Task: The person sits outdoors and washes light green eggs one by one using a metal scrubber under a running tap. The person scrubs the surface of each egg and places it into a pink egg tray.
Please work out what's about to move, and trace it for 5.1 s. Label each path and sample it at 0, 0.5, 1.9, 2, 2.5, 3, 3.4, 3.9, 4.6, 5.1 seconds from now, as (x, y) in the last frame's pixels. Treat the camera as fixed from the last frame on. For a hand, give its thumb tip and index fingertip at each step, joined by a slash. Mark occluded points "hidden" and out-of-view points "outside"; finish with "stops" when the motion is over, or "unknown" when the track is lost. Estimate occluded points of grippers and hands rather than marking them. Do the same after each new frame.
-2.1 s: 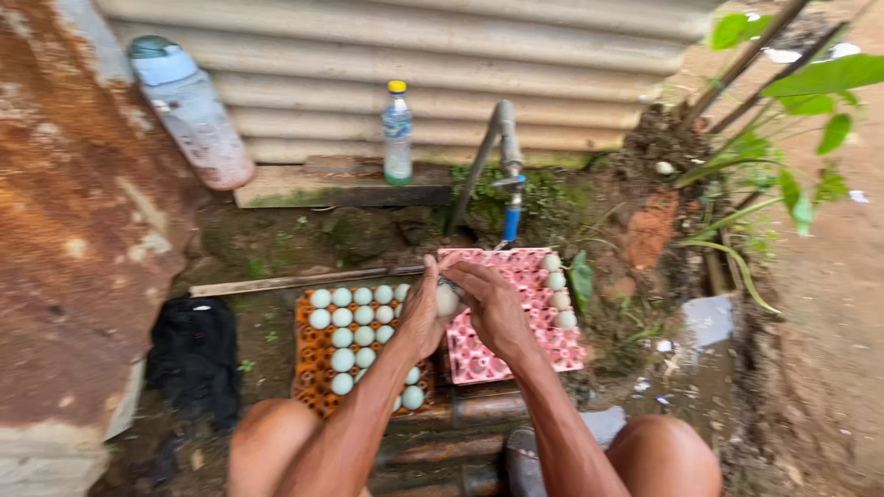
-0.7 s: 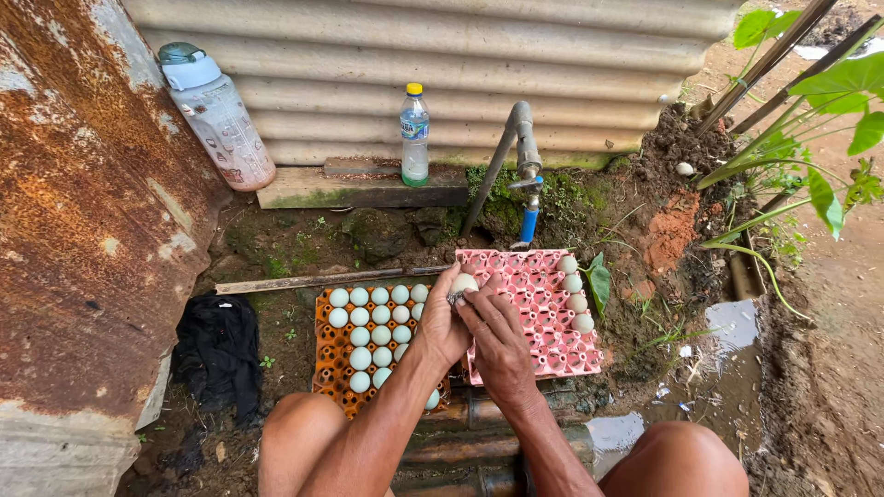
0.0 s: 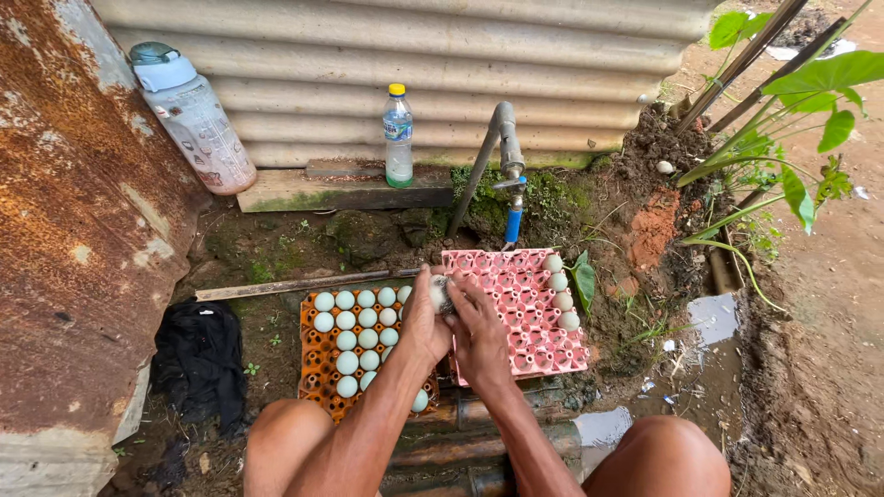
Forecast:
metal wire scrubber: (446, 294) (452, 294) (460, 290) (458, 290) (461, 293) (454, 300) (453, 307) (455, 305) (459, 309) (471, 306)
left hand: (433, 262)/(449, 269) (442, 268)/(456, 272) (436, 274)/(455, 275) (431, 273)/(453, 270) (426, 262)/(455, 262) (441, 268)/(453, 278) (439, 275)/(456, 277) stops
right hand: (452, 315)/(448, 285) (457, 309)/(453, 284) (464, 291)/(454, 277) (463, 292)/(453, 276) (466, 297)/(462, 278) (457, 309)/(455, 285) (452, 320)/(453, 290) (453, 317)/(454, 291) (453, 317)/(458, 293) (466, 313)/(470, 289)

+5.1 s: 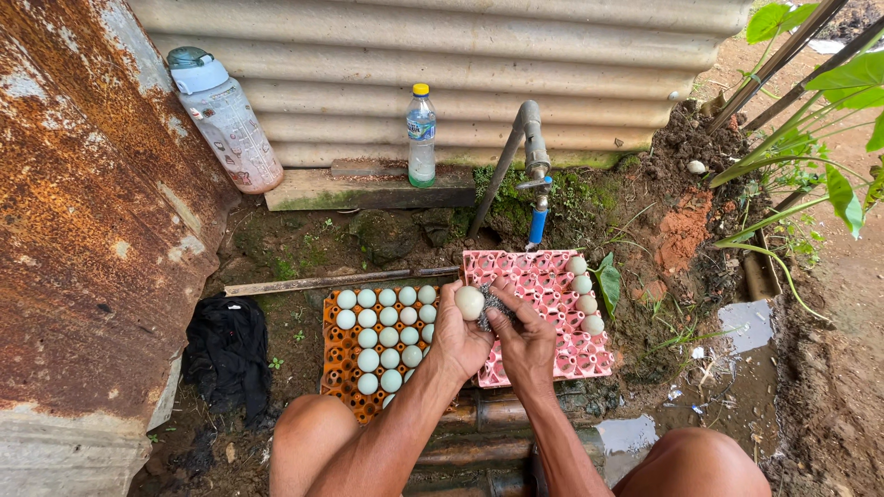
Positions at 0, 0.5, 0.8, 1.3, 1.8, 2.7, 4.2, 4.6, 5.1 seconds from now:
metal wire scrubber: (492, 308) (486, 310) (487, 310) (493, 312) (490, 307) (495, 283) (484, 294) stops
left hand: (466, 277)/(482, 282) (471, 271)/(485, 278) (471, 271)/(486, 277) (462, 268)/(474, 283) (456, 273)/(480, 273) (469, 277)/(478, 256) (472, 271)/(481, 275) stops
right hand: (486, 314)/(490, 290) (482, 310)/(488, 287) (480, 311)/(486, 288) (484, 318)/(495, 294) (479, 306)/(488, 289) (491, 275)/(497, 263) (483, 288)/(479, 277) (480, 304)/(480, 289) (481, 304)/(481, 288)

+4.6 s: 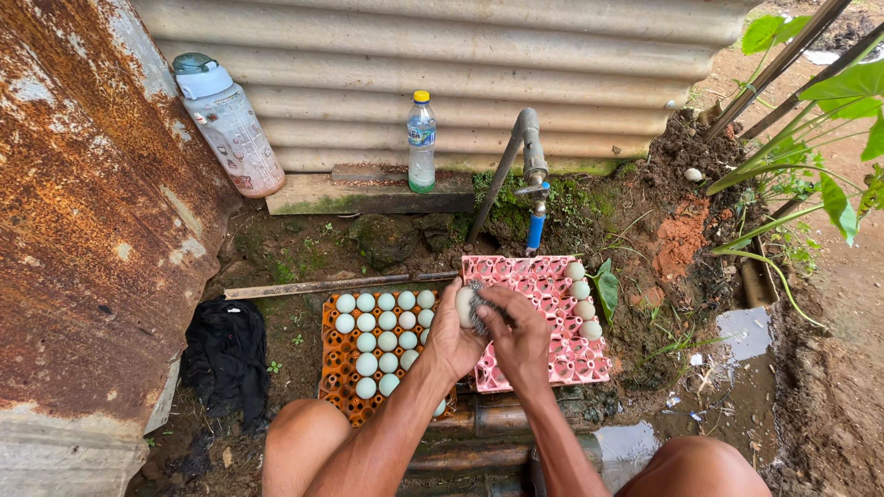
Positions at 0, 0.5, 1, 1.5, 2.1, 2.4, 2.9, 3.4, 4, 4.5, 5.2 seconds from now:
metal wire scrubber: (482, 309) (482, 303) (480, 303) (482, 302) (476, 301) (484, 305) (470, 305) (493, 318) (523, 257) (520, 260) (493, 278)
left hand: (461, 278)/(481, 281) (463, 279)/(476, 285) (460, 283)/(475, 300) (463, 282)/(479, 296) (449, 271)/(473, 299) (460, 274)/(485, 292) (463, 265)/(488, 289) (483, 277)/(506, 279) (462, 279)/(467, 285) (460, 280)/(466, 286) (455, 288)/(465, 287)
right hand: (479, 308)/(479, 293) (480, 308)/(480, 292) (485, 308)/(481, 294) (483, 301)/(479, 289) (478, 290)/(471, 279) (486, 304)/(476, 290) (478, 327)/(468, 316) (494, 322)/(492, 309) (534, 247)/(522, 245) (524, 253)/(517, 254) (497, 269)/(492, 263)

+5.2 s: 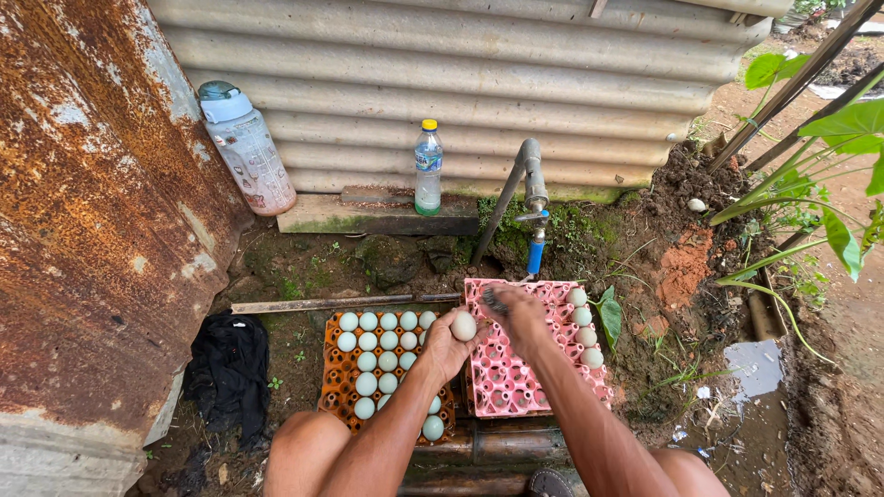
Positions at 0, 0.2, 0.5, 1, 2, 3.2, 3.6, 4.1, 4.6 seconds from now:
light green egg: (463, 326) (465, 324) (478, 315) (473, 315) (463, 316) (466, 322) (467, 322) (467, 322) (468, 331)
metal wire scrubber: (493, 300) (492, 303) (491, 309) (483, 309) (466, 309) (468, 310) (474, 307) (472, 309) (472, 319)
left hand: (456, 309)/(467, 308) (464, 306)/(470, 307) (472, 294)/(483, 301) (465, 293)/(482, 304) (463, 296)/(476, 297) (462, 292)/(469, 302) (465, 290)/(468, 299) (460, 290)/(469, 299) (441, 293)/(469, 311)
right hand: (497, 292)/(493, 285) (465, 320)/(458, 310) (485, 324)/(483, 304) (492, 330)/(479, 313) (485, 333)/(468, 314) (481, 336)/(466, 318) (486, 324)/(473, 303) (480, 322)/(469, 302) (482, 331)/(469, 317)

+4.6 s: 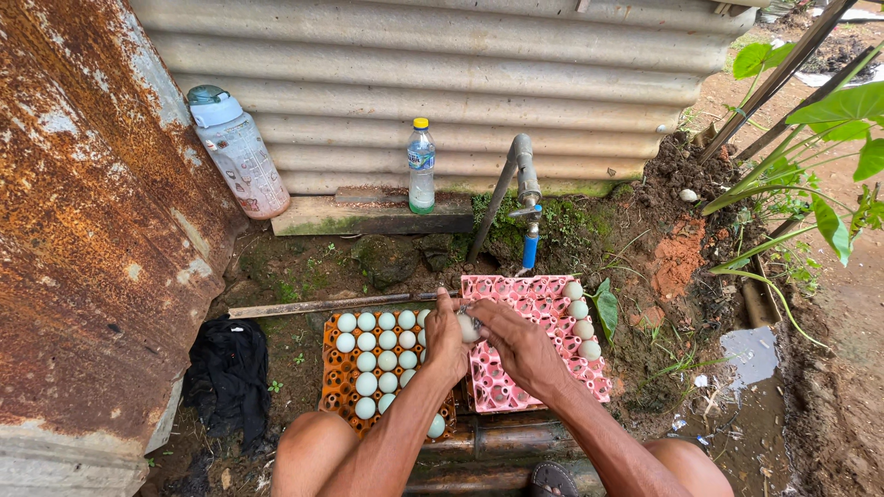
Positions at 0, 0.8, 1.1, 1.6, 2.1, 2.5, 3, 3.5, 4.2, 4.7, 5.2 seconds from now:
metal wire scrubber: (471, 315) (480, 303) (471, 303) (472, 298) (471, 295) (478, 297) (479, 310) (483, 310) (474, 305) (480, 309) (478, 318)
left hand: (438, 290)/(467, 308) (464, 282)/(483, 296) (454, 286)/(480, 297) (463, 287)/(475, 298) (457, 290)/(473, 294) (458, 285)/(474, 294) (454, 291)/(474, 289) (457, 291)/(479, 293) (449, 290)/(466, 306) (458, 290)/(487, 297) (451, 296)/(472, 306)
right hand: (481, 327)/(467, 313) (489, 313)/(477, 298) (479, 328)/(467, 309) (477, 324)/(468, 304) (480, 319)/(471, 295) (481, 317)/(478, 291) (485, 349)/(480, 315) (484, 346)/(483, 315) (477, 316)/(470, 297) (480, 335)/(483, 306) (481, 349)/(480, 319)

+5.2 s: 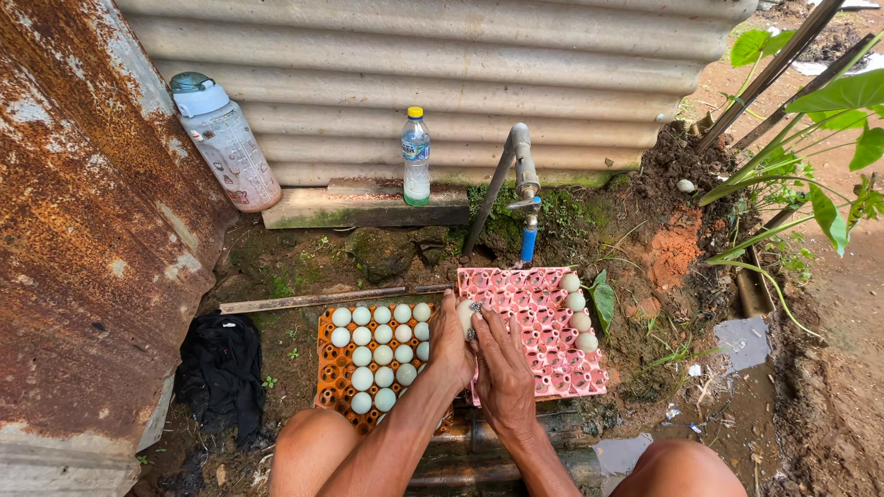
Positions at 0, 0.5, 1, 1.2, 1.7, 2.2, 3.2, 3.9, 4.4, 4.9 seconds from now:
metal wire scrubber: (475, 315) (467, 306) (476, 305) (472, 306) (463, 303) (506, 289) (478, 305) stops
left hand: (446, 291)/(468, 302) (446, 282)/(474, 287) (449, 280)/(479, 279) (450, 284)/(474, 294) (453, 288)/(470, 307) (456, 280)/(474, 305) (461, 281)/(474, 283) (455, 280)/(471, 290) (457, 290)/(485, 291) (457, 287)/(472, 295)
right hand: (478, 346)/(476, 316) (473, 324)/(467, 300) (475, 330)/(471, 307) (482, 337)/(472, 314) (471, 330)/(463, 314) (514, 297)/(512, 276) (474, 334)/(477, 309) (478, 323)/(478, 299) (478, 333)/(478, 312) (482, 324)/(485, 302)

